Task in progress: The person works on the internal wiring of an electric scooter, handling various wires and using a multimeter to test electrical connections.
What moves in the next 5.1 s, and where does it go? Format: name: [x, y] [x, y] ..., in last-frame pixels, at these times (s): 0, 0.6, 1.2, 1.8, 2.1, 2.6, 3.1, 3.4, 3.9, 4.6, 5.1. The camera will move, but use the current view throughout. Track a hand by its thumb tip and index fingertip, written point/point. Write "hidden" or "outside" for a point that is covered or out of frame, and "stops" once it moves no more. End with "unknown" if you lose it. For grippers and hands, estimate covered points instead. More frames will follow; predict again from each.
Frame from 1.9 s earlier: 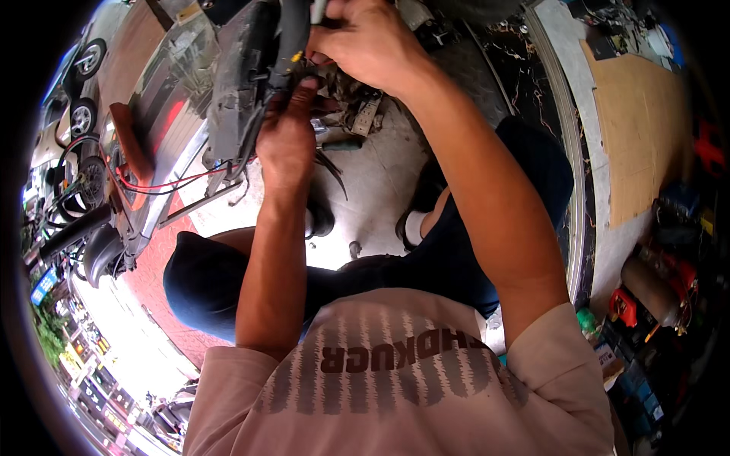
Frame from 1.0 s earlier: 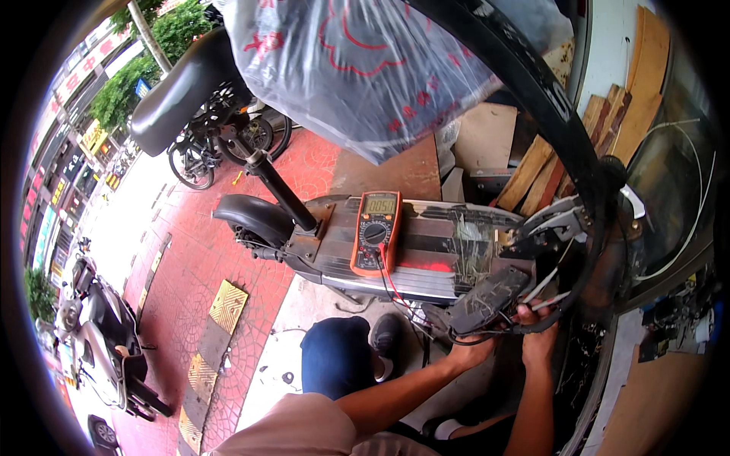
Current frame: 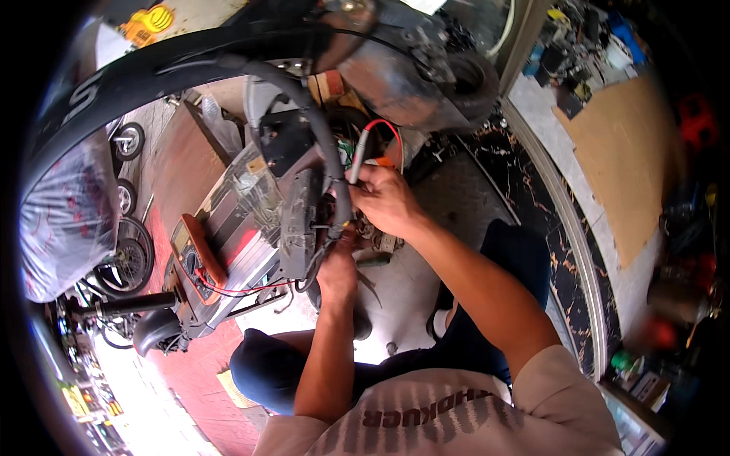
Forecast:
pair of grey multimeter test probes: [358, 160] [347, 154] [399, 212] [445, 228] hidden hidden hidden hidden hidden hidden hidden
scooter wire bundle with connectors: [348, 219] [331, 212] [333, 209] [346, 221] [347, 223] [341, 227] [344, 218] [346, 218] [345, 220] [346, 217] [340, 215]
left hand: [351, 226]/[350, 217] [338, 239]/[335, 220] [340, 236]/[335, 217] [341, 236]/[342, 217] [339, 238]/[341, 219] [331, 238]/[338, 228] [346, 232]/[350, 228] [346, 230]/[350, 225] [346, 229]/[345, 229] [348, 225]/[347, 232] [342, 226]/[344, 231]
right hand: [337, 191]/[338, 189] [342, 181]/[350, 181] [415, 232]/[427, 233] [434, 201]/[440, 195] [345, 210]/[350, 206] [341, 210]/[344, 216] [344, 204]/[346, 211] [342, 208]/[346, 211] [348, 215]/[346, 212] stops

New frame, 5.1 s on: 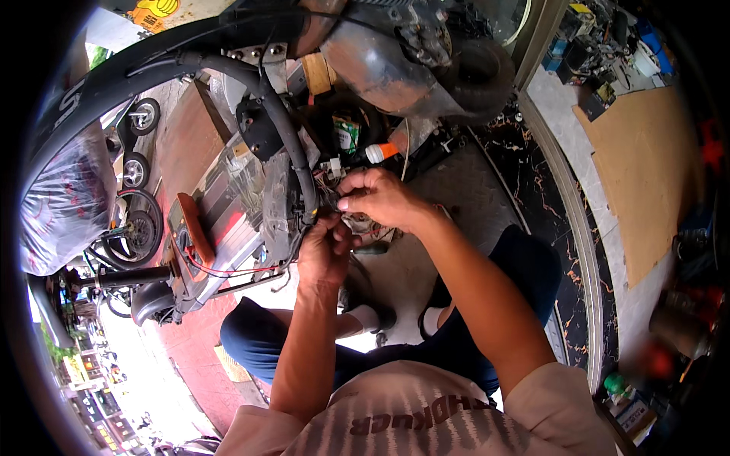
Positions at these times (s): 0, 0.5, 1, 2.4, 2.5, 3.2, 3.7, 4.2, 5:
left hand: [332, 213]/[333, 218] [332, 212]/[337, 217] [333, 213]/[339, 213] [326, 212]/[339, 213] [326, 212]/[339, 213] [328, 211]/[338, 215] [321, 213]/[330, 209] [318, 212]/[327, 204] [333, 217]/[338, 206]
right hand: [343, 206]/[343, 199] [345, 206]/[345, 194] [345, 204]/[344, 192] [344, 204]/[342, 192] [345, 204]/[342, 192] [349, 201]/[340, 191] [343, 194]/[334, 184] stops

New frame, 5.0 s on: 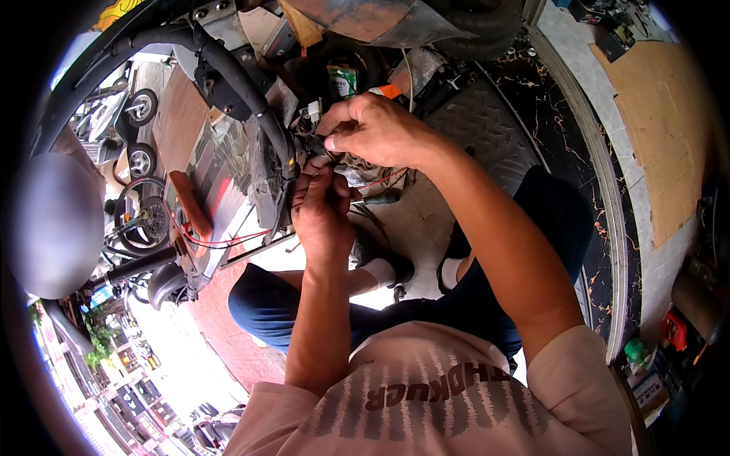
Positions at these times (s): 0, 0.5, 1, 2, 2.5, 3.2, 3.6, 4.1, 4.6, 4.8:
scooter wire bundle with connectors: [316, 148] [342, 170] [352, 167] [341, 166] [315, 171] stops
left hand: [323, 168]/[328, 156] [349, 181]/[345, 178] [354, 169]/[341, 161] [371, 209]/[345, 178] [190, 145]/[203, 140] [222, 120]/[226, 123] [220, 127]/[226, 129] [219, 130]/[226, 133] [221, 138]/[223, 144] [226, 138]/[229, 139]
right hand: [329, 143]/[326, 129] [342, 164]/[335, 139] [350, 158]/[341, 137] [349, 153]/[349, 145] [372, 120]/[375, 111] [396, 207]/[405, 194] [393, 230]/[401, 218] [390, 215]/[399, 205] [469, 98]/[473, 94] [466, 83]/[472, 81]

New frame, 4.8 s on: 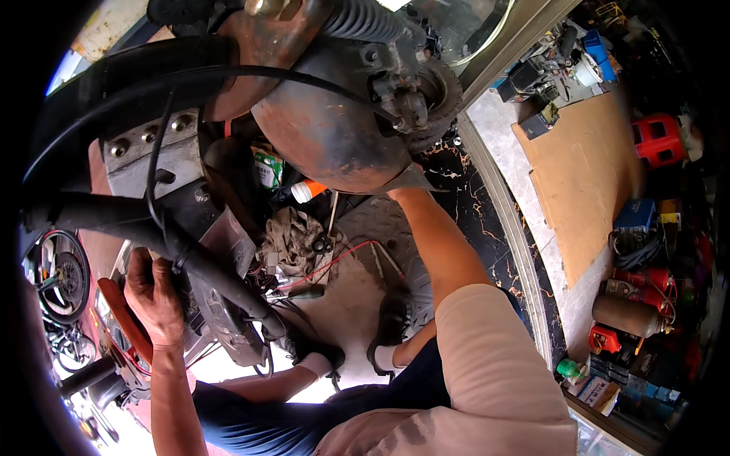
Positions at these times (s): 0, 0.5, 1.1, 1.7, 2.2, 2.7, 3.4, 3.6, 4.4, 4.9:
green-handled screwdriver: [299, 294] [299, 294] [299, 294] [299, 294] [299, 294] [299, 294] hidden hidden [288, 324] [209, 376]
short thin piece of wire: hidden hidden [429, 332] [302, 417] [238, 411] [219, 393] [255, 364] [263, 358] [192, 402] [165, 395]
left hand: [158, 252]/[160, 249] [158, 251]/[161, 254] [147, 312]/[161, 304] [263, 419]/[275, 410] [215, 408]/[218, 404] [204, 395]/[214, 394] [261, 375]/[257, 368] [269, 370]/[265, 362] [190, 406]/[196, 401] [159, 396]/[169, 397]
right hand: [389, 171]/[394, 167] [402, 175]/[404, 173] [427, 335]/[430, 325] [342, 422]/[342, 414] [405, 362]/[402, 345] [357, 319]/[358, 312] [315, 319]/[326, 306] [318, 316]/[330, 303] [271, 336]/[280, 332] [173, 394]/[165, 377]

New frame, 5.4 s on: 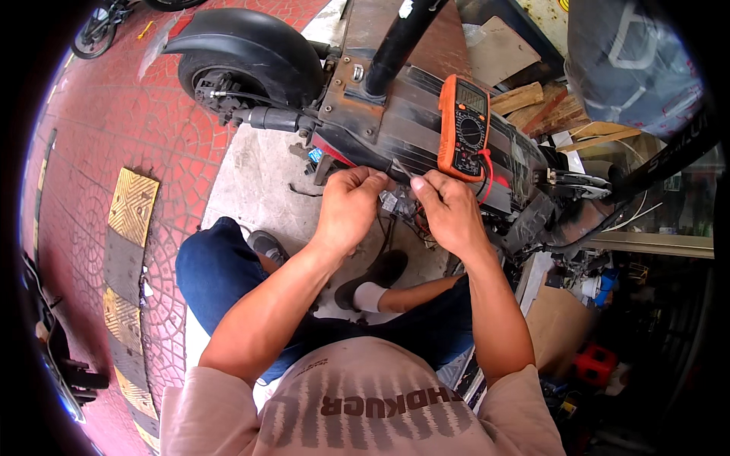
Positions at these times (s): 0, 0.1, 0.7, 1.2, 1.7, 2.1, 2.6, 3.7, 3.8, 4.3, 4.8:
green-handled screwdriver: [439, 206] [438, 203] [439, 194] [438, 192] [440, 190] [442, 187] [443, 181] [459, 225] [455, 236] [449, 251] [464, 244]
short thin piece of wire: [388, 174] [382, 173] [381, 172] [382, 171] [381, 172] [382, 171] [374, 222] [404, 179] [399, 181] [397, 196] [423, 224]
left hand: [381, 173]/[391, 187] [376, 172]/[388, 187] [377, 171]/[388, 188] [377, 171]/[389, 187] [377, 173]/[389, 185] [377, 172]/[391, 184] [370, 218]/[384, 226] [405, 188]/[413, 189] [404, 191]/[412, 193] [398, 198]/[408, 194] [414, 224]/[422, 234]
right hand: [417, 180]/[423, 193] [412, 176]/[426, 195] [404, 169]/[429, 191] [406, 167]/[429, 190] [406, 169]/[426, 189] [402, 168]/[421, 180] [403, 159]/[430, 177] [442, 178]/[431, 207] [438, 193]/[425, 218] [421, 245]/[420, 245] [435, 229]/[437, 228]

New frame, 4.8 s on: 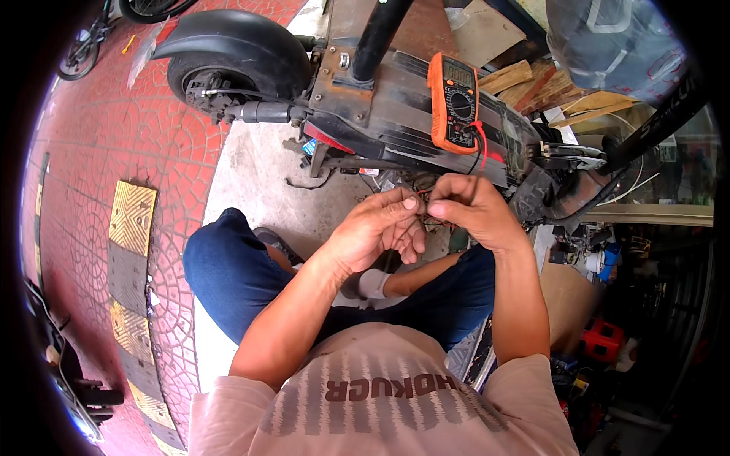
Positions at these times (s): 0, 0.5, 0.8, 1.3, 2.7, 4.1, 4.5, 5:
green-handled screwdriver: [464, 217] [448, 180] [447, 181] [450, 174] [470, 165] hidden hidden hidden
short thin piece of wire: [422, 203] [394, 171] [386, 161] [386, 155] [387, 157] [434, 211] [517, 297] [523, 333]
left hand: [413, 202]/[422, 213] [390, 173]/[404, 181] [382, 162]/[399, 172] [385, 159]/[401, 168] [387, 159]/[402, 162] [419, 217]/[429, 233] [502, 301]/[497, 308] [517, 325]/[508, 339]
right hand: [434, 207]/[436, 206] [427, 152]/[433, 161] [417, 157]/[429, 176] [410, 153]/[428, 169] [407, 149]/[431, 158] [444, 210]/[432, 203] [544, 295]/[540, 290] [538, 335]/[535, 329]

